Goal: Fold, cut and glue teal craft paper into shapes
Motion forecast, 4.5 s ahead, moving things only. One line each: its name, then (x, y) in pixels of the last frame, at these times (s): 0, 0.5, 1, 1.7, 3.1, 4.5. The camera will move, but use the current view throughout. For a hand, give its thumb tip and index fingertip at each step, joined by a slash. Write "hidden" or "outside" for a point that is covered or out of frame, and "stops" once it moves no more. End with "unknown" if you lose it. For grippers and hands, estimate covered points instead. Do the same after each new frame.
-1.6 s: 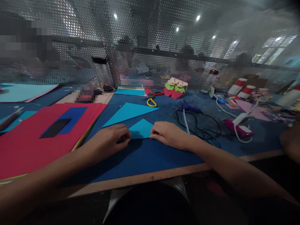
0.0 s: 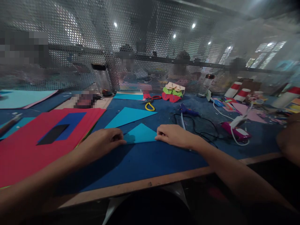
left hand: (126, 140)/(120, 143) (122, 142)/(117, 144) (121, 142)/(115, 144) (116, 143)/(112, 144) (114, 144)/(120, 144) (125, 144)/(137, 144)
right hand: (156, 138)/(161, 139) (157, 138)/(162, 139) (159, 138)/(164, 138) (162, 138)/(165, 138) (162, 138)/(165, 138) (167, 137)/(164, 138)

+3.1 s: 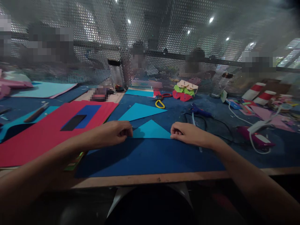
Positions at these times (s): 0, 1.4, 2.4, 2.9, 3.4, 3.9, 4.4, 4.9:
left hand: (125, 137)/(130, 137) (136, 138)/(146, 139) (135, 137)/(146, 139) (138, 137)/(143, 139) (138, 137)/(142, 138) (140, 135)/(140, 135) (140, 135)/(140, 135) (141, 139)/(147, 141)
right hand: (171, 137)/(174, 137) (177, 136)/(174, 136) (155, 138)/(155, 138) (155, 139)/(156, 138) (155, 137)/(156, 137) (155, 137)/(157, 138) (157, 135)/(159, 136) (157, 136)/(156, 136)

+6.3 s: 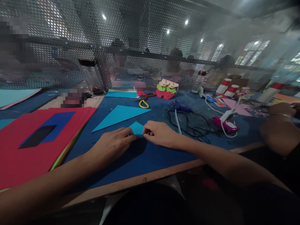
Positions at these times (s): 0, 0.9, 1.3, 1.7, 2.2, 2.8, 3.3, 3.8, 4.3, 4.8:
left hand: (130, 140)/(137, 140) (131, 140)/(139, 139) (130, 140)/(137, 140) (135, 139)/(136, 141) (132, 138)/(134, 140) (127, 139)/(128, 142) (122, 140)/(121, 143) (113, 142)/(113, 144) (101, 144)/(101, 145) (124, 146)/(129, 144)
right hand: (147, 134)/(147, 136) (165, 132)/(161, 134) (159, 128)/(155, 128) (146, 136)/(145, 136) stops

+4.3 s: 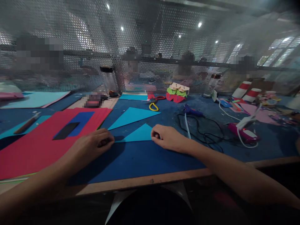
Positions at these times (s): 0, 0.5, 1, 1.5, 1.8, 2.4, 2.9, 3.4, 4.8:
teal paper triangle: (143, 134) (144, 133) (143, 133) (143, 134) (143, 133) (143, 117) (150, 118) (149, 119) (160, 135)
left hand: (114, 141)/(113, 143) (134, 146)/(138, 144) (124, 146)/(127, 146) (115, 146)/(116, 146) (123, 144)/(126, 143) (151, 128)/(151, 132) (149, 124)/(145, 130) (147, 122)/(142, 126) (154, 136)/(149, 138)
right hand: (154, 138)/(154, 139) (154, 138)/(154, 139) (154, 138)/(154, 139) (153, 139)/(154, 139) (152, 140)/(154, 139) (151, 129)/(153, 126) (161, 112)/(161, 114) (157, 117)/(161, 125) (157, 119)/(161, 123)

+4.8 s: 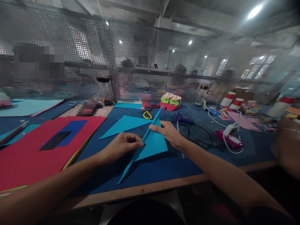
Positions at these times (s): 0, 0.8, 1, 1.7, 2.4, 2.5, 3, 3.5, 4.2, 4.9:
teal paper triangle: (152, 143) (151, 143) (152, 144) (152, 145) (150, 139) (151, 138) (149, 138) (149, 138) (148, 138) (145, 138)
right hand: (149, 128)/(154, 131) (150, 127)/(156, 132) (150, 127)/(157, 132) (151, 127)/(160, 133) (147, 122)/(158, 127) (147, 123)/(157, 128) (145, 123)/(154, 129) (145, 124)/(154, 129) (145, 125)/(152, 130) (184, 118)/(183, 116)

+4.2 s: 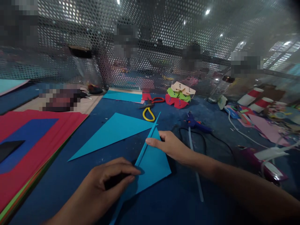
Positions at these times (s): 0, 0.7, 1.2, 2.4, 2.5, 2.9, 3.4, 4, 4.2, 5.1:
teal paper triangle: (150, 164) (145, 161) (146, 159) (145, 170) (145, 170) (145, 172) (144, 175) (142, 176) (143, 176) (143, 173)
blue hot glue gun: (197, 125) (197, 125) (193, 123) (171, 150) (169, 154) (164, 159) (161, 164) (158, 167) (158, 167) (160, 161)
left hand: (137, 175)/(142, 176) (137, 174)/(138, 170) (135, 175)/(136, 170) (131, 175)/(136, 174) (130, 175)/(136, 175) (128, 175)/(135, 174) (128, 175)/(135, 167) (127, 177)/(131, 171) (126, 177)/(128, 174) (128, 177)/(129, 177)
right hand: (145, 142)/(156, 146) (200, 125)/(198, 120) (202, 127)/(198, 119) (170, 167)/(168, 160) (169, 170)/(170, 162) (167, 175)/(171, 165) (163, 178)/(168, 168) (161, 183)/(167, 172) (161, 184)/(168, 173) (162, 175)/(171, 169)

